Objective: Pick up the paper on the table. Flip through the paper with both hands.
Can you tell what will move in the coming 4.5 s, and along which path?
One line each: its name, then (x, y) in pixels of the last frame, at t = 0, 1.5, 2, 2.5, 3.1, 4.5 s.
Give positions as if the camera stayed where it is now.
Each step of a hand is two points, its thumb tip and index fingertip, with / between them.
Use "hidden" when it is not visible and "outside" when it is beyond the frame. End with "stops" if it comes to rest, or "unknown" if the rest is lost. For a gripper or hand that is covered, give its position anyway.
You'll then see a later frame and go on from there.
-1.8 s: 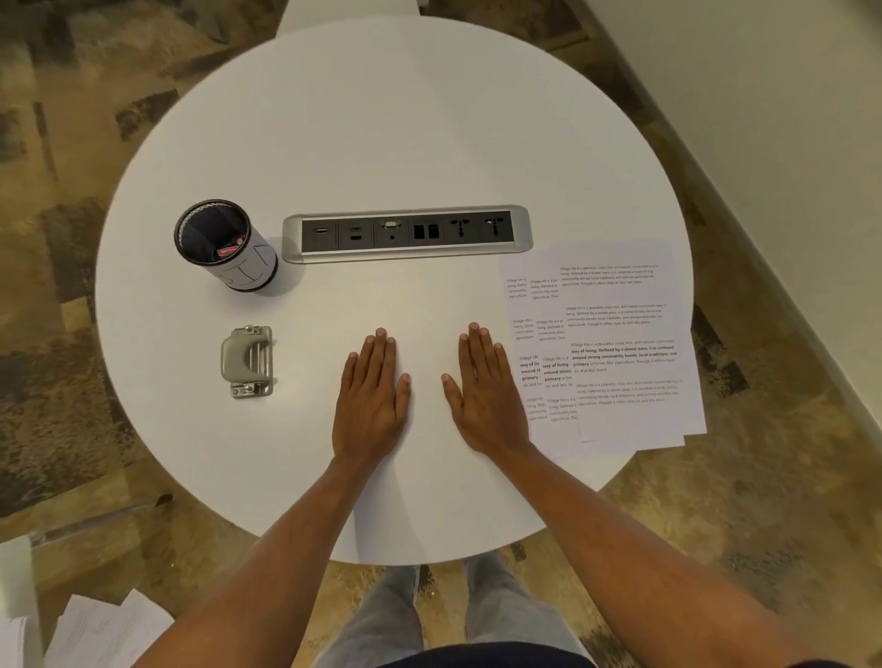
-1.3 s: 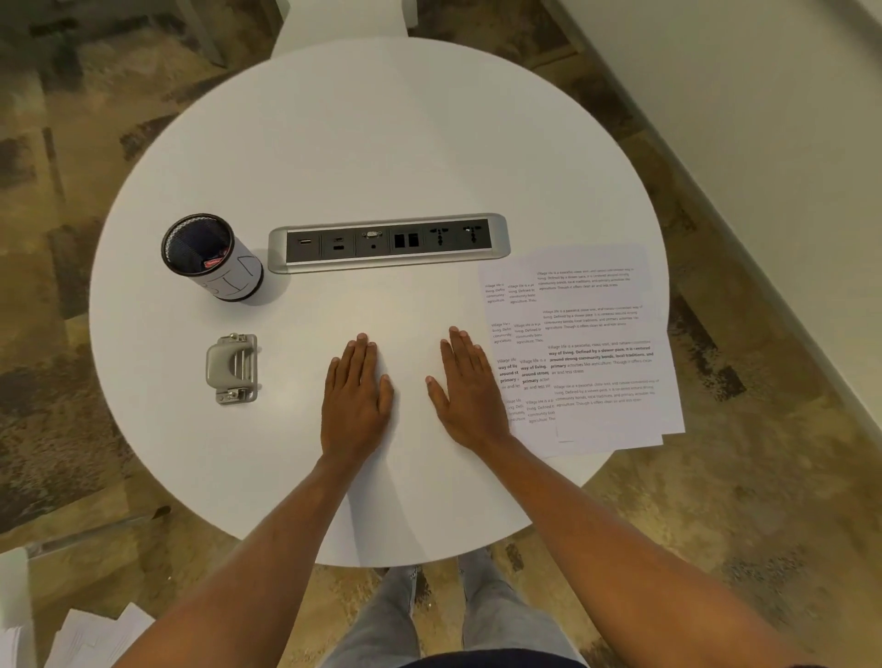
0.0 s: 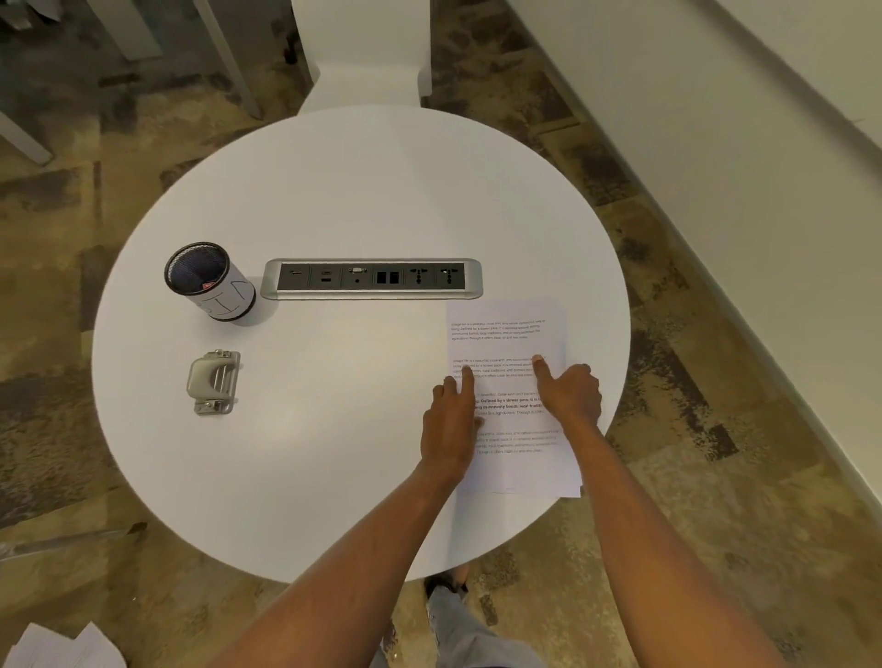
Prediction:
stack of printed paper sheets: (510, 397) (370, 292) (367, 321) (343, 290) (354, 308) (383, 334)
left hand: (477, 418)/(463, 366) (309, 306)/(308, 281) (308, 328)/(308, 304) (268, 304)/(249, 269) (253, 285)/(249, 265) (274, 336)/(276, 317)
right hand: (533, 358)/(573, 374) (403, 317)/(401, 297) (396, 355)/(393, 329) (401, 306)/(393, 306) (423, 293)/(423, 285) (468, 337)/(470, 317)

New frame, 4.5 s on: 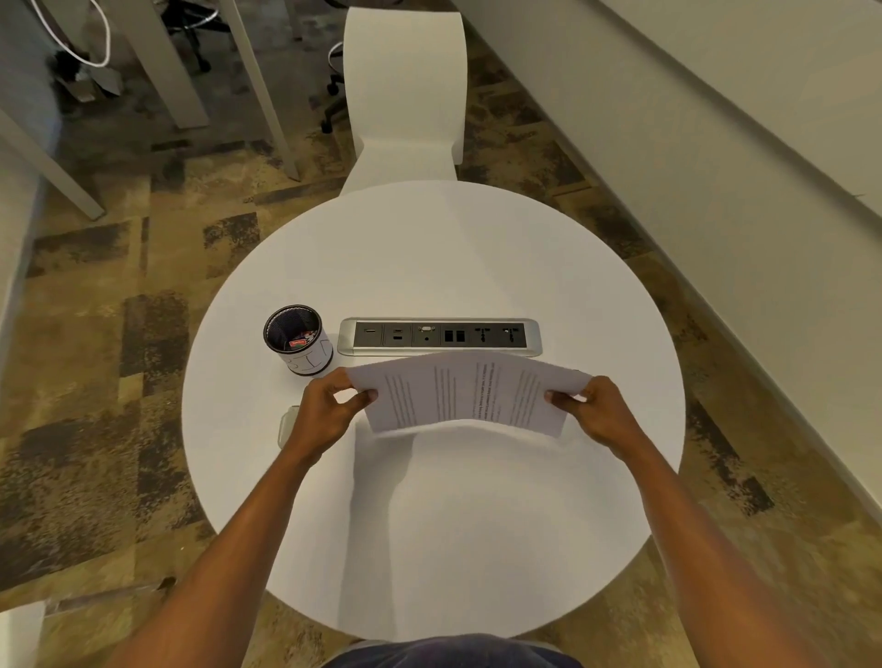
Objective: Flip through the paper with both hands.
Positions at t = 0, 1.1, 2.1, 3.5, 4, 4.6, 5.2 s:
stack of printed paper sheets: (466, 391) (472, 349) (470, 370) (487, 367) (468, 371) (470, 370) (463, 391)
left hand: (373, 394)/(375, 376) (437, 346)/(443, 335) (419, 385)/(420, 363) (415, 341)/(420, 333) (382, 344)/(385, 340) (376, 377)/(378, 357) (380, 391)/(383, 375)
right hand: (550, 396)/(548, 377) (534, 307)/(526, 295) (517, 405)/(510, 385) (520, 337)/(512, 331) (553, 373)/(541, 356) (547, 379)/(541, 362) (547, 402)/(543, 379)

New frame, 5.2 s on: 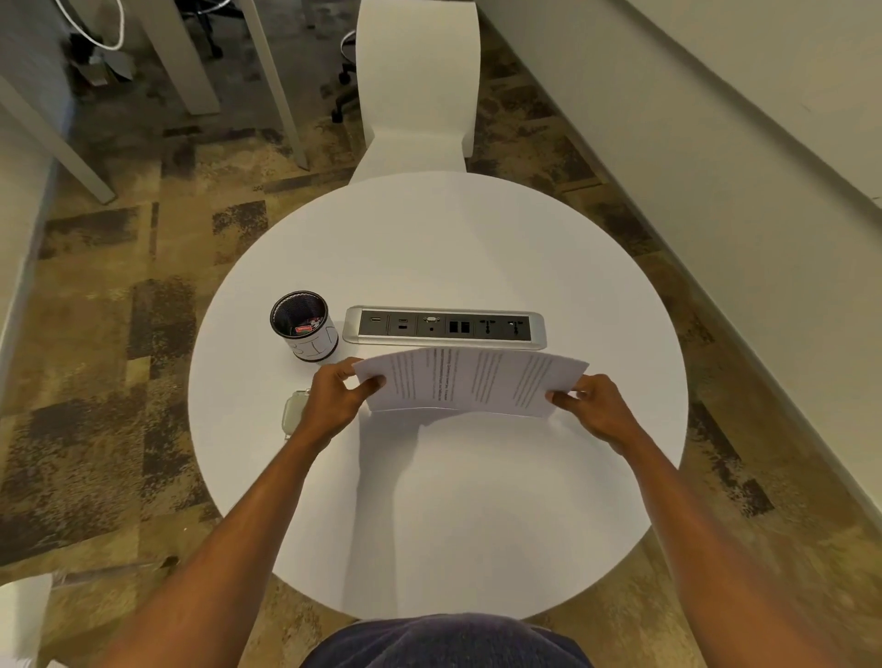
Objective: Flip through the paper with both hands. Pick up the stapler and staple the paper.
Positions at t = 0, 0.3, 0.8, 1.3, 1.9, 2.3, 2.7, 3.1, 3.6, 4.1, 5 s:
stack of printed paper sheets: (466, 380) (473, 390) (491, 342) (470, 357) (487, 340) (488, 362) (489, 355) (506, 374) (498, 419) (510, 436) (528, 446)
grey metal hole punch: (294, 413) (294, 413) (294, 413) (294, 413) (294, 413) (294, 413) (294, 413) (293, 426) (280, 428) (305, 426) (407, 421)
left hand: (384, 378)/(387, 362) (390, 394)/(379, 370) (439, 362)/(429, 313) (419, 334)/(429, 327) (415, 350)/(419, 340) (413, 363)/(417, 358) (404, 380)/(401, 371) (280, 396)/(280, 394) (291, 401)/(286, 407) (313, 412)/(311, 408) (404, 403)/(398, 403)
right hand: (549, 395)/(546, 372) (545, 407)/(540, 385) (549, 321)/(535, 314) (563, 359)/(549, 336) (531, 361)/(525, 338) (526, 390)/(525, 377) (527, 388)/(520, 383) (547, 383)/(543, 382) (536, 428)/(532, 421) (545, 446)/(542, 439) (562, 458)/(560, 452)

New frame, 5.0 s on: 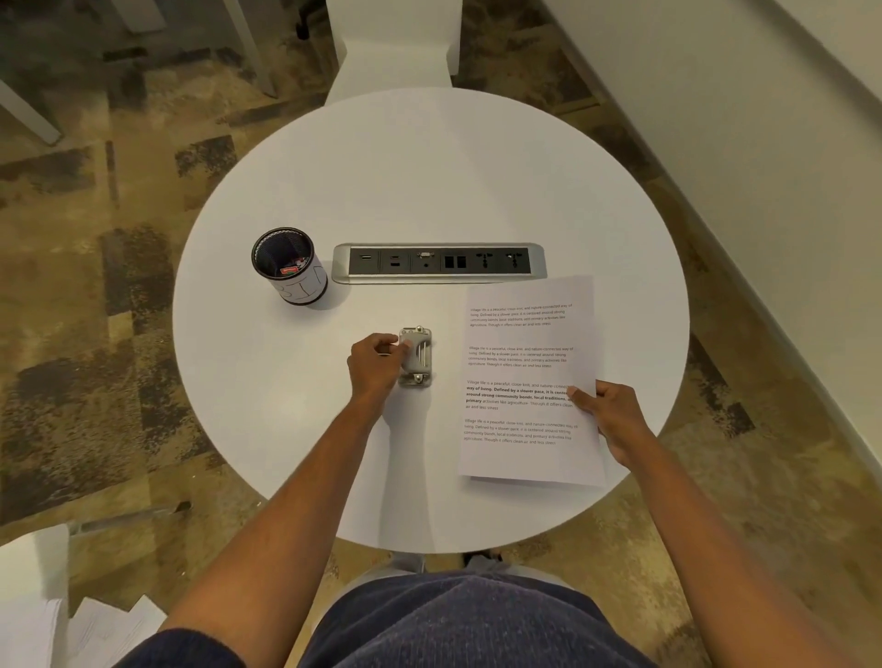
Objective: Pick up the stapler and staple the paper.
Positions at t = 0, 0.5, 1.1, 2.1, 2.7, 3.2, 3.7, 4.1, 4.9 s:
stack of printed paper sheets: (531, 379) (496, 370) (484, 369) (474, 364) (473, 367) (473, 366) (475, 368) (493, 354) (507, 354)
grey metal hole punch: (412, 355) (413, 356) (413, 356) (413, 355) (411, 357) (410, 356) (411, 362) (383, 354) (300, 360)
left hand: (403, 343)/(396, 343) (404, 349)/(394, 348) (406, 351)/(399, 356) (410, 346)/(388, 360) (406, 351)/(368, 357) (407, 351)/(370, 351) (406, 361)/(401, 356) (374, 349)/(370, 345) (292, 352)/(287, 347)
right hand: (566, 389)/(563, 384) (532, 380)/(530, 375) (519, 379)/(516, 373) (510, 371)/(507, 366) (507, 373)/(506, 369) (506, 373)/(506, 368) (510, 375)/(508, 372) (526, 365)/(523, 361) (542, 365)/(538, 360)

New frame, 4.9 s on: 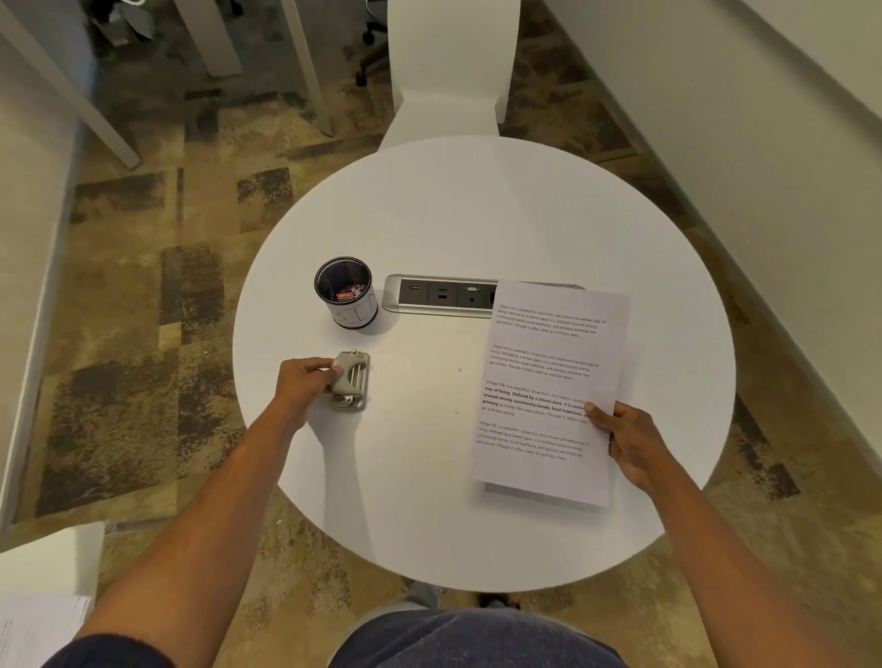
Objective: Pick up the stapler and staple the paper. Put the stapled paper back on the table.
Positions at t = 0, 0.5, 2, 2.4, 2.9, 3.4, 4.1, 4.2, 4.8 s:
stack of printed paper sheets: (550, 391) (558, 375) (588, 323) (589, 322) (630, 299) (644, 398) (625, 413) (616, 393) (616, 393)
left hand: (342, 372)/(338, 367) (349, 338)/(342, 343) (529, 337)/(524, 329) (530, 338)/(522, 326) (563, 314)/(565, 310) (588, 401)/(578, 397) (569, 413)/(568, 409) (566, 411)/(564, 407) (456, 424)/(452, 432)
right hand: (585, 406)/(581, 401) (594, 393)/(590, 385) (641, 366)/(635, 348) (638, 363)/(632, 346) (685, 339)/(679, 327) (695, 411)/(696, 411) (676, 423)/(679, 437) (692, 418)/(694, 434) (495, 383)/(492, 377)

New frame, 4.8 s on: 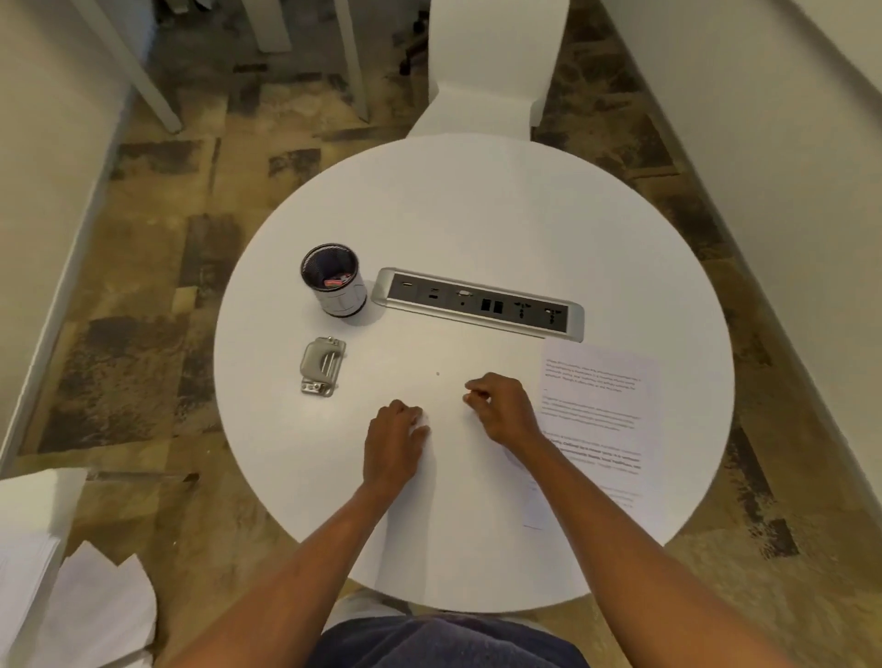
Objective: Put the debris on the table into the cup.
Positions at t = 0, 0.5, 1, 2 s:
left hand: (422, 429)/(416, 436) (417, 414)/(420, 424) (408, 445)/(414, 443) (302, 253)/(309, 256)
right hand: (469, 394)/(468, 386) (442, 370)/(444, 384) (442, 373)/(442, 377) (340, 252)/(333, 258)

